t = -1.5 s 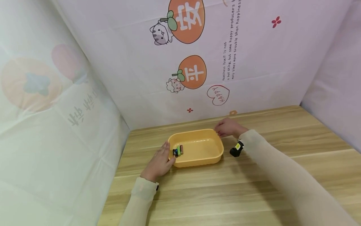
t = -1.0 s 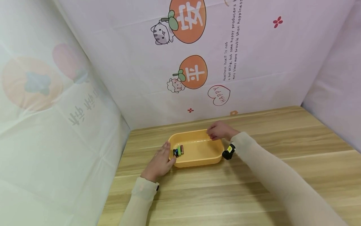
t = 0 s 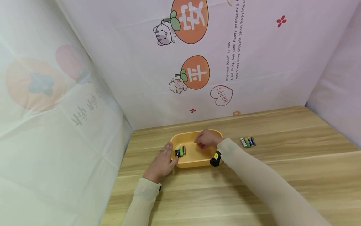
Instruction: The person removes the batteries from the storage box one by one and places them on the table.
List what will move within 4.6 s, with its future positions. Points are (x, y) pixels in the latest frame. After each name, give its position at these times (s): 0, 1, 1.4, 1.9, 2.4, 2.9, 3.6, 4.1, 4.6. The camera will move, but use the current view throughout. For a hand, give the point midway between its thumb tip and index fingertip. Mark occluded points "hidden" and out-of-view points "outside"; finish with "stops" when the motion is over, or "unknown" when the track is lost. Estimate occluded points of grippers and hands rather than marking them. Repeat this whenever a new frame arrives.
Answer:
right hand: (199, 142) (189, 149) (186, 151) (188, 151) (190, 151) (193, 150) (191, 147) stops

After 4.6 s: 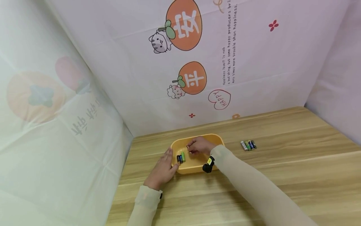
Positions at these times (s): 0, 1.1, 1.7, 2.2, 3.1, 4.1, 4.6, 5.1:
red and gold battery: (189, 150) (195, 146) (200, 144) (206, 143) (217, 142) (226, 142) (231, 142) (238, 141)
right hand: (191, 149) (198, 145) (202, 143) (207, 142) (219, 142) (228, 141) (233, 140) (240, 139)

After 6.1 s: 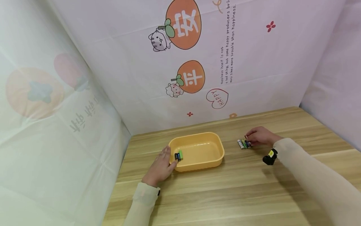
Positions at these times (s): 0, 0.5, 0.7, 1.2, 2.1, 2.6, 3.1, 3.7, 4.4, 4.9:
red and gold battery: (247, 139) (250, 139) (251, 140) stops
right hand: (250, 138) (253, 137) (254, 138) (255, 139) (256, 141) (256, 142) (256, 142) (256, 142) (254, 138) (243, 135)

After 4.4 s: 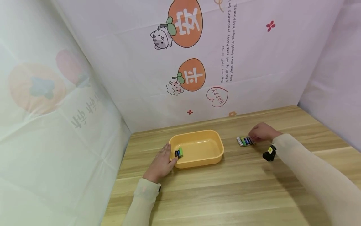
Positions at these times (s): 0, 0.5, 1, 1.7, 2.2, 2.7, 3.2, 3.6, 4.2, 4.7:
right hand: (253, 136) (243, 133) (232, 130) (217, 132) (209, 135) (203, 140) (199, 143) (197, 144) (193, 145) (189, 146)

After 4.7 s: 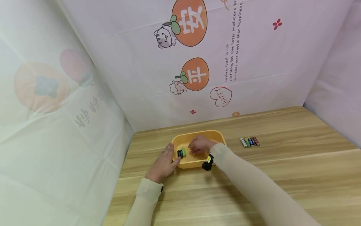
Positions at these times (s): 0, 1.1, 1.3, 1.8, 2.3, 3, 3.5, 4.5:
bright green battery: (184, 152) (183, 153) (183, 153) (184, 153) (184, 152) (183, 144) (184, 144) (190, 143)
right hand: (192, 147) (186, 153) (186, 154) (187, 153) (186, 149) (185, 143) (186, 142) (192, 141)

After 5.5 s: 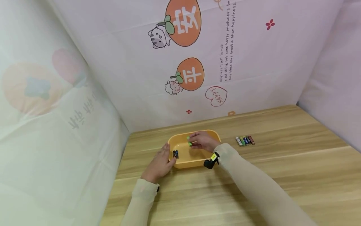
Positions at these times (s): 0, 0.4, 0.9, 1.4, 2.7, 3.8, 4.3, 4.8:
bright green battery: (190, 141) (194, 140) (201, 137) (208, 135) (225, 135) (238, 134) (244, 134) (249, 135)
right hand: (191, 139) (196, 138) (203, 136) (210, 133) (227, 132) (241, 131) (247, 131) (252, 131)

